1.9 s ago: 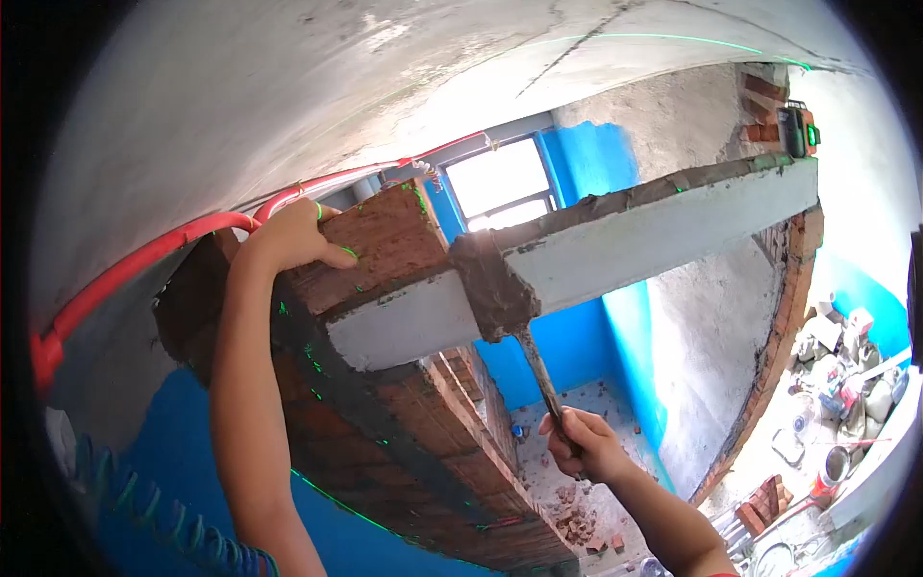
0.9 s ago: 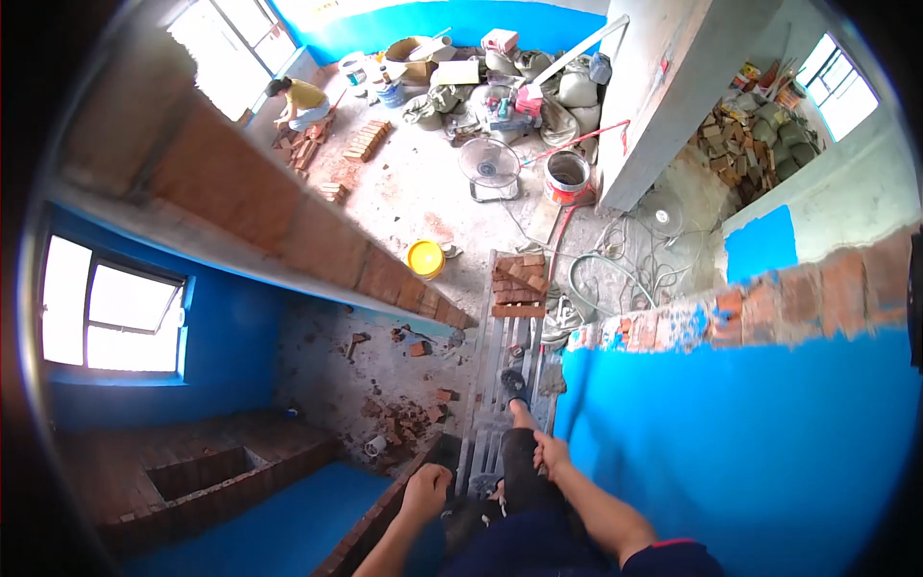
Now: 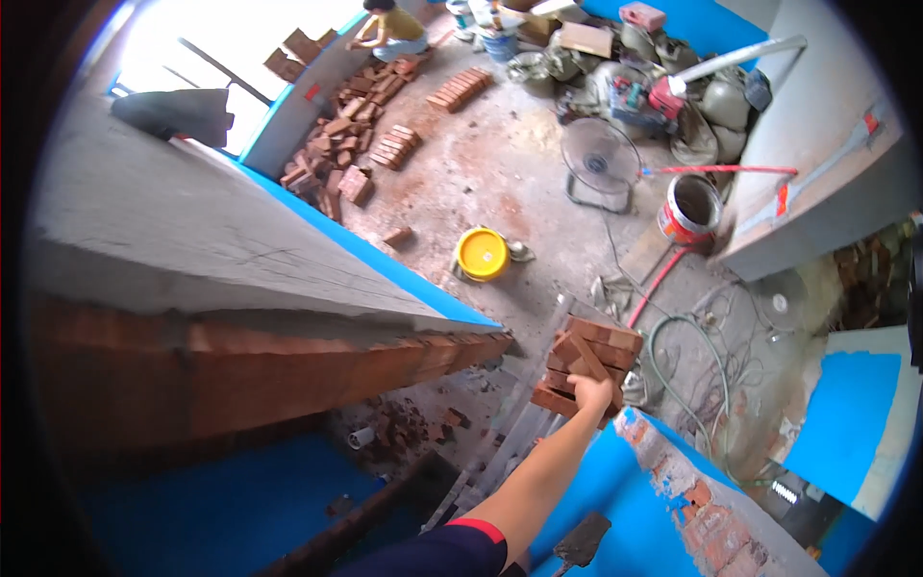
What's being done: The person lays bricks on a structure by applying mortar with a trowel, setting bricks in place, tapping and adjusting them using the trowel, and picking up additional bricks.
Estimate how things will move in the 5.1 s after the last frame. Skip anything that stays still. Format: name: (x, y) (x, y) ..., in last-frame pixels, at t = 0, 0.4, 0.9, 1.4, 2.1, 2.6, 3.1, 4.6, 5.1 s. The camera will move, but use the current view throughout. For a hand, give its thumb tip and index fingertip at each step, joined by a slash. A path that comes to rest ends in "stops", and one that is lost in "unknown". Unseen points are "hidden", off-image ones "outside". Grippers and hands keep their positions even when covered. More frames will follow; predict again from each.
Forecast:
metal bricklaying trowel: (570, 560) (535, 545) outside outside outside outside outside outside outside
red clay brick: (591, 364) (437, 504) outside outside outside outside outside hidden hidden
left hand: (599, 380)/(572, 377) (442, 503)/(439, 495) outside outside outside outside outside outside outside
right hand: outside (485, 568)/(486, 566) (416, 549)/(422, 552) outside outside outside outside outside outside

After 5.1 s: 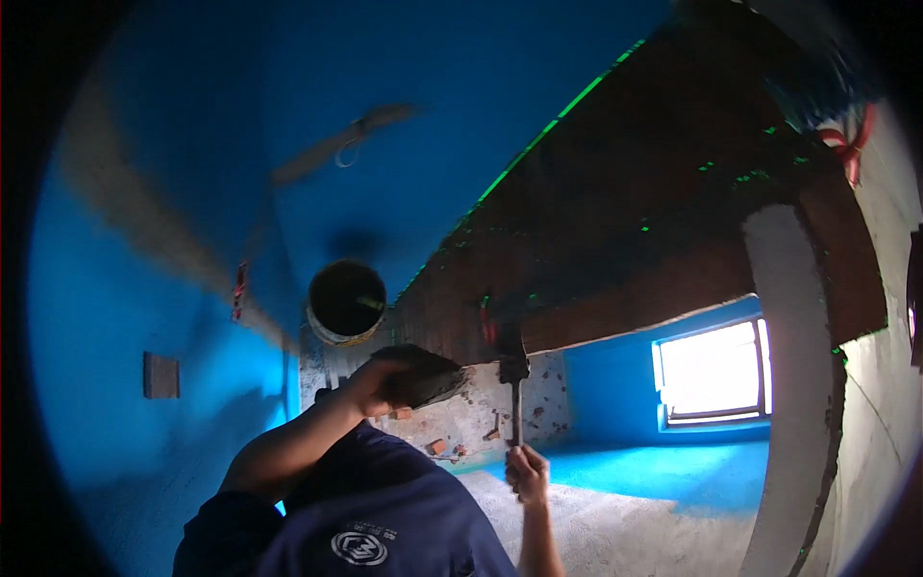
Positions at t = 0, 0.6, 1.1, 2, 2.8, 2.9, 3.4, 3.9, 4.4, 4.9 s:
metal bricklaying trowel: (515, 379) (575, 457) (560, 482) outside outside (815, 563) (816, 553) (817, 537) (812, 551) (814, 538)
red clay brick: (418, 376) (635, 309) (862, 452) (854, 418) stops
left hand: (408, 364)/(422, 361) (603, 320)/(625, 255) (879, 431)/(895, 419) (871, 398)/(874, 407) (869, 396)/(877, 412) (869, 396)/(876, 410) (868, 397)/(873, 403) (867, 392)/(877, 406) stops
right hand: (520, 450)/(513, 447) (543, 514)/(526, 503) (516, 529)/(489, 533) outside outside outside/(785, 571) outside/(784, 567) outside/(778, 559) (759, 572)/(775, 554) (758, 570)/(775, 550)

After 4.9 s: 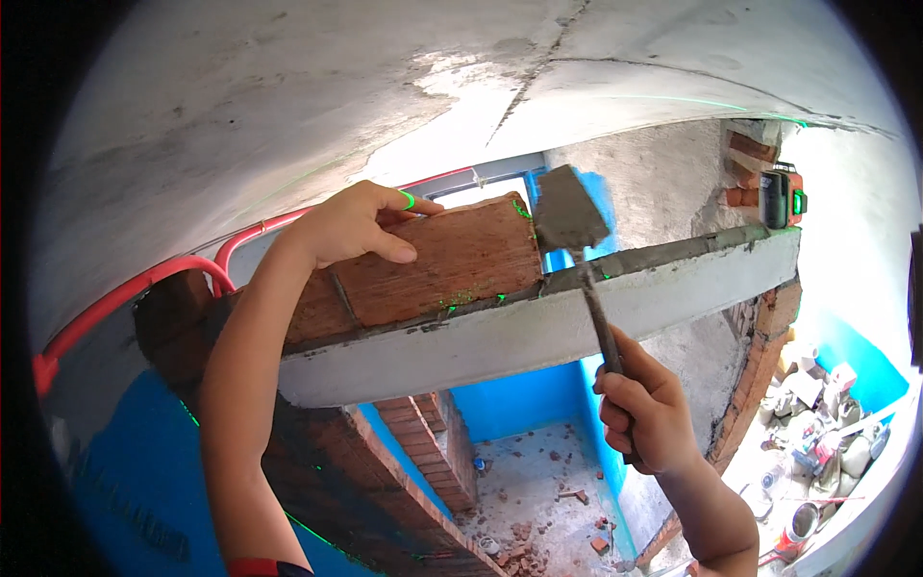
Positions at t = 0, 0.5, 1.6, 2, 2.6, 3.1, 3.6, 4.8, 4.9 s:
metal bricklaying trowel: (586, 278) (609, 279) (574, 404) (603, 369) (418, 408) (453, 420) (484, 408) (484, 391) (477, 380)
left hand: (411, 259)/(437, 216) (409, 258)/(437, 213) (469, 543)/(468, 538) (468, 576)/(466, 572) outside outside (385, 253)/(381, 202) (392, 273)/(406, 217) (391, 274)/(406, 217)
right hand: (608, 386)/(599, 336) (650, 374)/(630, 330) (565, 484)/(563, 455) (587, 445)/(565, 444) (433, 456)/(428, 469) (459, 470)/(462, 495) (492, 462)/(491, 491) (492, 449)/(490, 485) (493, 446)/(490, 486)

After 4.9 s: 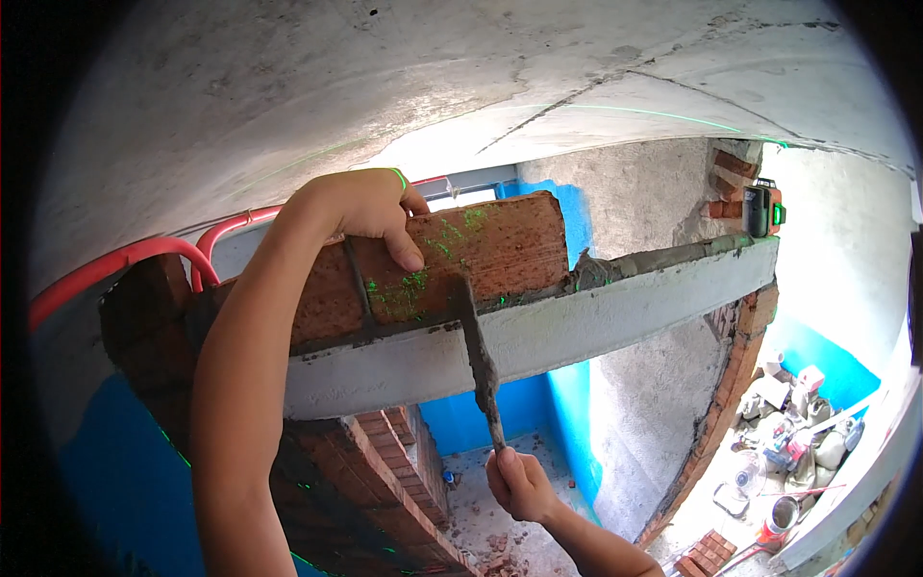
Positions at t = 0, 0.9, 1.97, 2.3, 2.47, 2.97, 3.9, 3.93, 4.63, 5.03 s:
metal bricklaying trowel: (486, 384) (501, 394) (515, 390) (589, 369) (546, 389) (466, 378) (623, 473) (636, 486) outside outside
left hand: (405, 270)/(414, 213) (413, 273)/(416, 214) (410, 271)/(417, 211) (407, 270)/(413, 211) (421, 274)/(418, 215) (288, 413)/(281, 387) outside outside outside outside
right hand: (509, 450)/(504, 493) (517, 450)/(507, 496) (541, 433)/(552, 447) (595, 421)/(601, 441) (574, 432)/(589, 445) (524, 407)/(558, 407) (650, 497)/(667, 500) (657, 515)/(673, 518) outside outside

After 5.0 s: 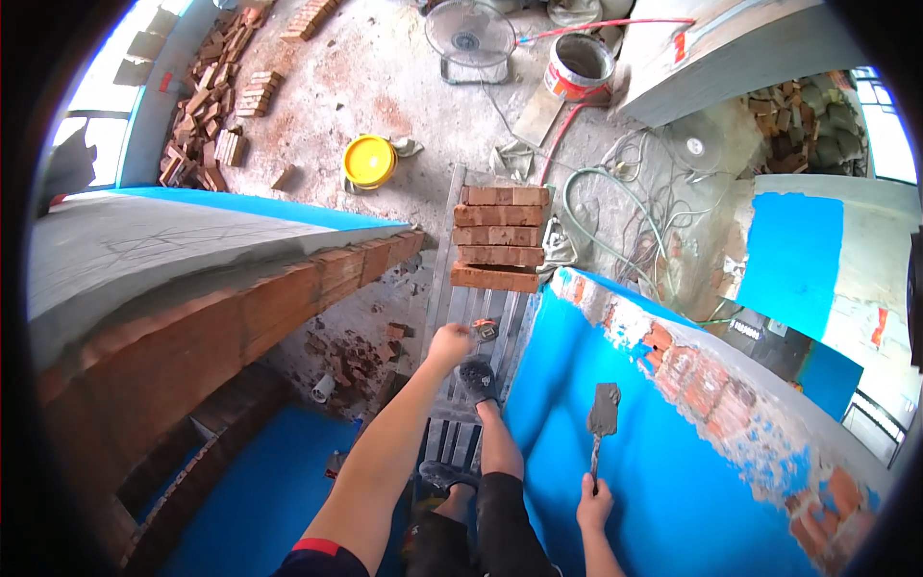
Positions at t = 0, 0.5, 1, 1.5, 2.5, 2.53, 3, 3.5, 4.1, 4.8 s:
metal bricklaying trowel: (598, 434) (566, 463) (575, 456) hidden hidden hidden hidden hidden hidden hidden
red clay brick: (495, 278) (483, 279) (434, 388) (423, 500) outside outside hidden hidden hidden hidden
left hand: (472, 338)/(466, 336) (509, 273)/(478, 297) (435, 418)/(431, 387) (372, 559)/(360, 537) outside outside unknown
right hand: (587, 477)/(589, 490) (560, 499)/(562, 501) (567, 494)/(568, 507) (515, 486)/(533, 473) outside/(331, 564) outside/(330, 576) unknown

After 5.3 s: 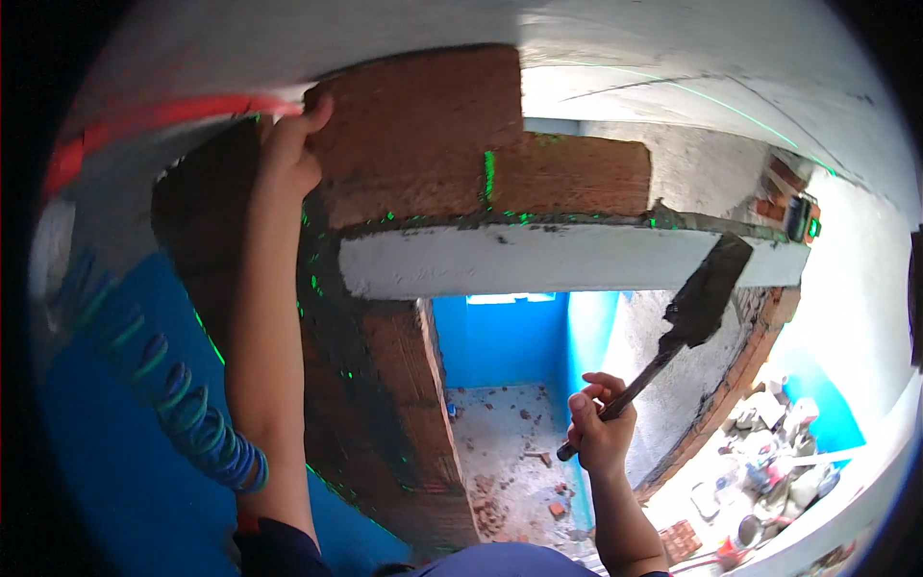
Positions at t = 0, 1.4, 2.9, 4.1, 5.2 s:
metal bricklaying trowel: (669, 349) (618, 544) outside hidden (500, 500)
red clay brick: (415, 115) (483, 504) (637, 560) (572, 536) outside
left hand: (327, 95)/(314, 77) (474, 508)/(470, 482) (625, 549)/(634, 542) (566, 538)/(563, 536) outside
right hand: (576, 395)/(587, 379) (605, 571)/outside outside/(609, 576) (609, 559)/(603, 557) (520, 515)/(531, 513)

